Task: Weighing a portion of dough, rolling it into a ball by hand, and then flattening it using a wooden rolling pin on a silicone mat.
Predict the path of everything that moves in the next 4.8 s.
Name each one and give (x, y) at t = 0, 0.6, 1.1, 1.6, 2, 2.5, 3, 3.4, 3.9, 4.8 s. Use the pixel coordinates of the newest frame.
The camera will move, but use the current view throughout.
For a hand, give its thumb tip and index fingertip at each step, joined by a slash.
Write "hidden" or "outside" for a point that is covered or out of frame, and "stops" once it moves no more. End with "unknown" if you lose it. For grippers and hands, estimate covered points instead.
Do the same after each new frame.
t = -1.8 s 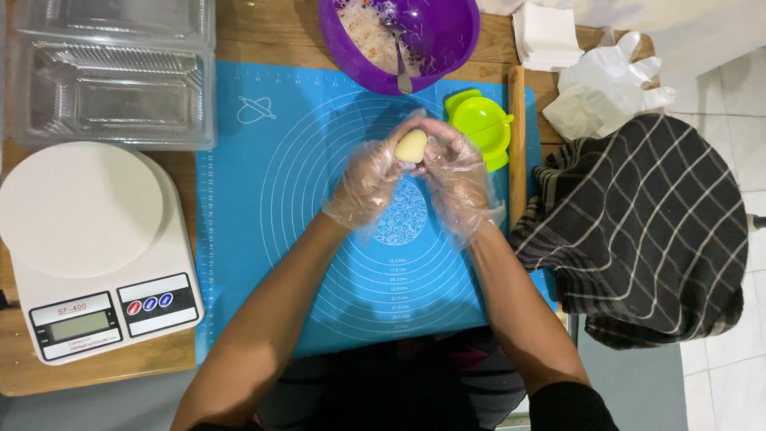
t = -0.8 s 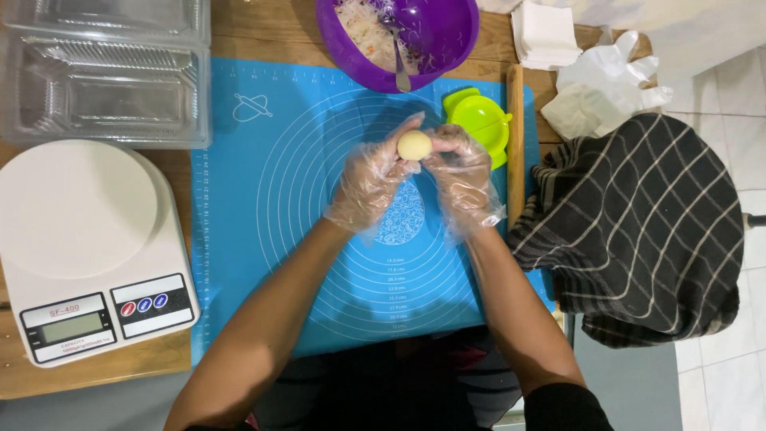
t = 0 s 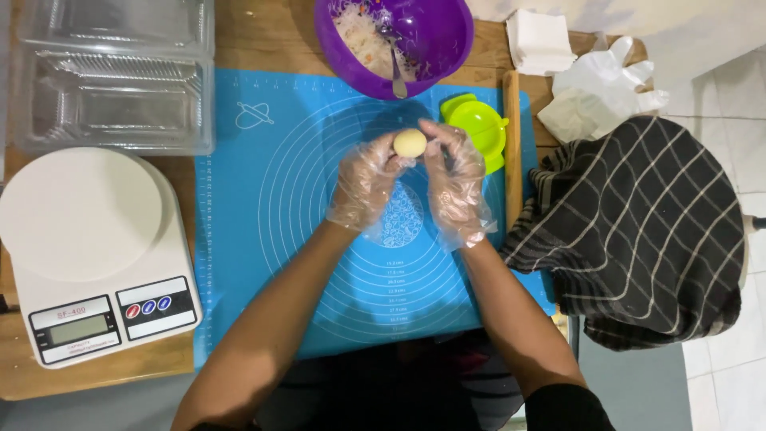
pale yellow piece of dough: (409, 144) (409, 141) (399, 140) (408, 151) (403, 159) (395, 152) (397, 201) (386, 234) (398, 242) (394, 261)
wooden rolling pin: (512, 151) (512, 151) (512, 151) (512, 151) (512, 151) (512, 151) (512, 151) (512, 151) (525, 145) (413, 210)
left hand: (405, 152)/(406, 128) (419, 162)/(402, 119) (406, 147)/(394, 113) (418, 159)/(403, 122) (405, 144)/(394, 124) (405, 150)/(387, 115) (407, 192)/(399, 169) (395, 228)/(395, 207) (412, 267)/(406, 218) (396, 290)/(393, 239)
right hand: (428, 143)/(423, 123) (420, 142)/(417, 128) (409, 147)/(407, 134) (422, 143)/(423, 144) (411, 141)/(413, 129) (414, 142)/(416, 131) (495, 175)/(491, 163) (508, 197)/(509, 183) (520, 187)/(521, 171) (465, 263)/(457, 241)

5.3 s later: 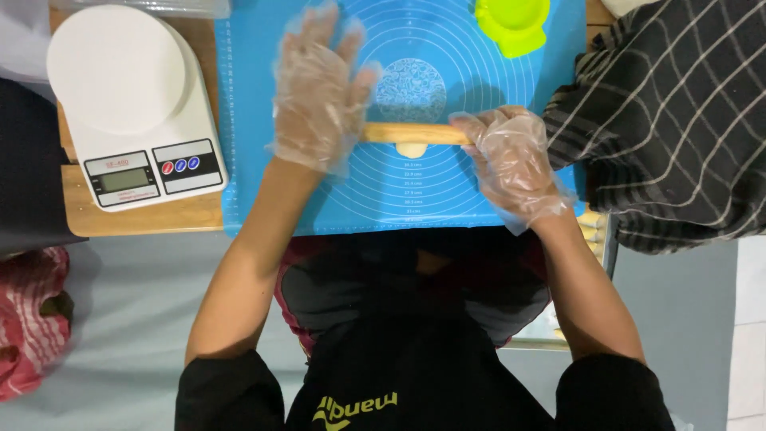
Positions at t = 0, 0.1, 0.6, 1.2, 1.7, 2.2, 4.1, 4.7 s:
left hand: (377, 70)/(365, 25) (392, 89)/(371, 37) (392, 202)/(395, 173) (400, 180)/(388, 179) (391, 188)/(391, 180) (396, 209)/(390, 207) (361, 231)/(370, 173) (389, 218)/(388, 227)
right hand: (466, 134)/(452, 119) (467, 134)/(449, 121) (456, 137)/(448, 134) (449, 136)/(453, 145) (455, 137)/(456, 132) (455, 137)/(448, 120) stops

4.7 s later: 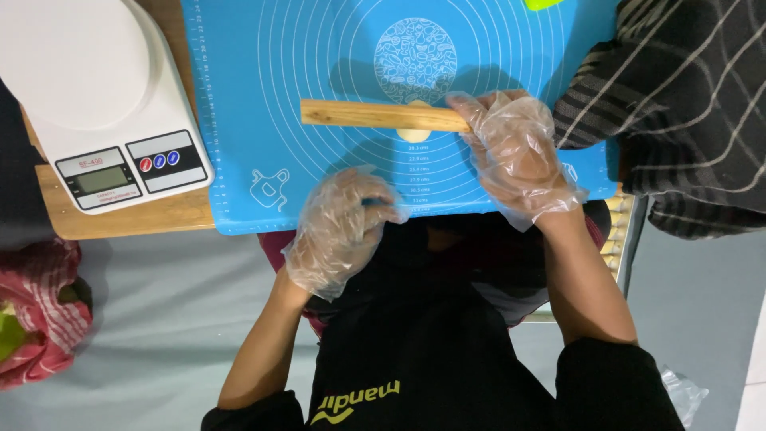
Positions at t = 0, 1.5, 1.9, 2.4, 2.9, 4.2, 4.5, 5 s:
wooden rolling pin: (399, 116) (402, 128) (402, 129) (412, 128) (415, 137) (414, 178) (419, 148) (417, 116)
left hand: (390, 215)/(389, 224) (379, 135)/(356, 94) (388, 59)/outside (387, 61)/outside (398, 78)/(352, 10) (374, 143)/(344, 99) (378, 93)/(342, 40) (373, 33)/outside
right hand: (461, 116)/(457, 99) (462, 128)/(468, 136) (439, 114)/(453, 120) (451, 55)/outside (449, 62)/(469, 4) (472, 135)/(478, 94) (443, 96)/(441, 43) (457, 32)/outside

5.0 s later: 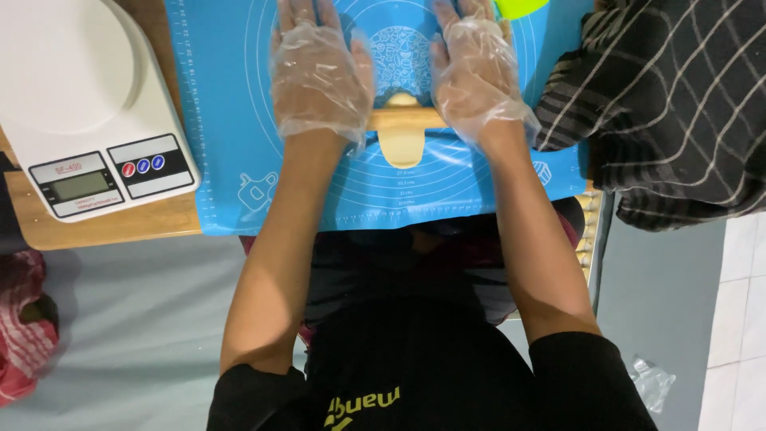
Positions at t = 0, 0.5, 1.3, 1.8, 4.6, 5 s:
wooden rolling pin: (401, 119) (399, 140) (401, 197) (438, 142) (399, 104) (401, 109)
left hand: (358, 38)/outside (363, 81)/(319, 25) (376, 221)/(365, 176) (422, 233)/(397, 227) (383, 37)/outside (327, 59)/(311, 10)
right hand: (438, 39)/outside (431, 76)/(438, 26) (442, 211)/(438, 174) (479, 157)/(487, 145) (493, 21)/(453, 17) (455, 14)/(447, 24)

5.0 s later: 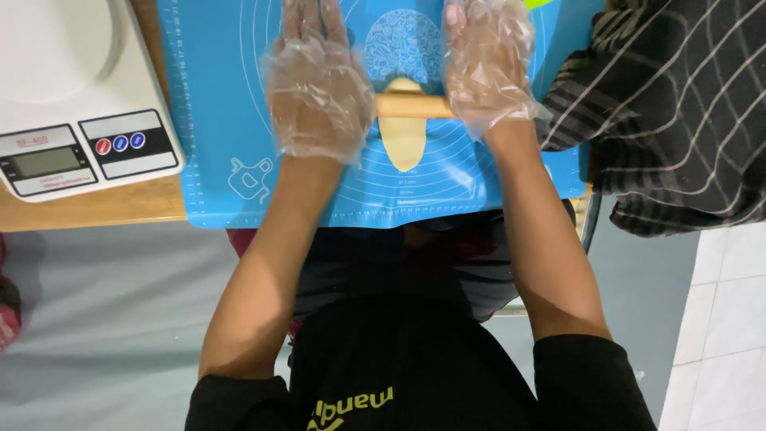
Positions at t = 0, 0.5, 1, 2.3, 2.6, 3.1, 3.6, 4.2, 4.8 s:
wooden rolling pin: (407, 105) (403, 129) (402, 153) (407, 170) (408, 177) (408, 175) (404, 143) (402, 161) (401, 158)
left hand: (331, 46)/outside (345, 90)/(318, 35) (369, 136)/(335, 90) (371, 101)/(326, 40) (378, 114)/(329, 50) (378, 109)/(327, 48) (274, 30)/(312, 7) (362, 79)/(319, 14) (363, 70)/(312, 8)
right hand: (474, 9)/(462, 19) (445, 51)/(443, 13) (450, 92)/(452, 48) (453, 82)/(466, 78) (459, 109)/(461, 63) (457, 108)/(464, 79) (452, 40)/outside (444, 83)/(471, 33) (454, 74)/(468, 31)

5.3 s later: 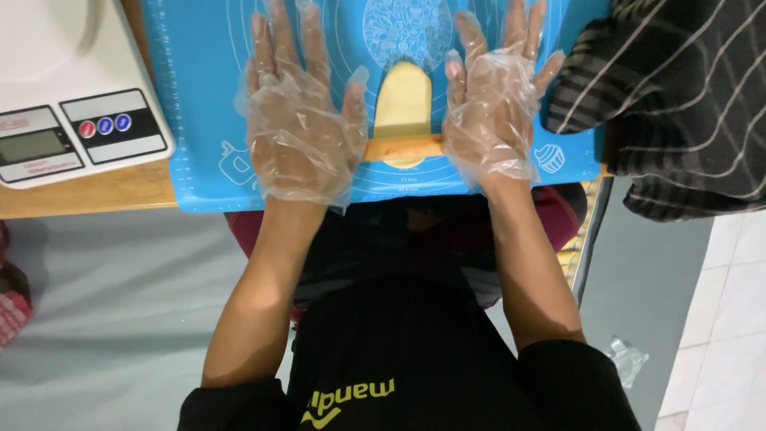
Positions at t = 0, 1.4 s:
wooden rolling pin: (401, 147) (402, 169)
left hand: (359, 79)/(308, 9) (343, 132)/(317, 70)
right hand: (453, 57)/(455, 18) (459, 115)/(511, 70)

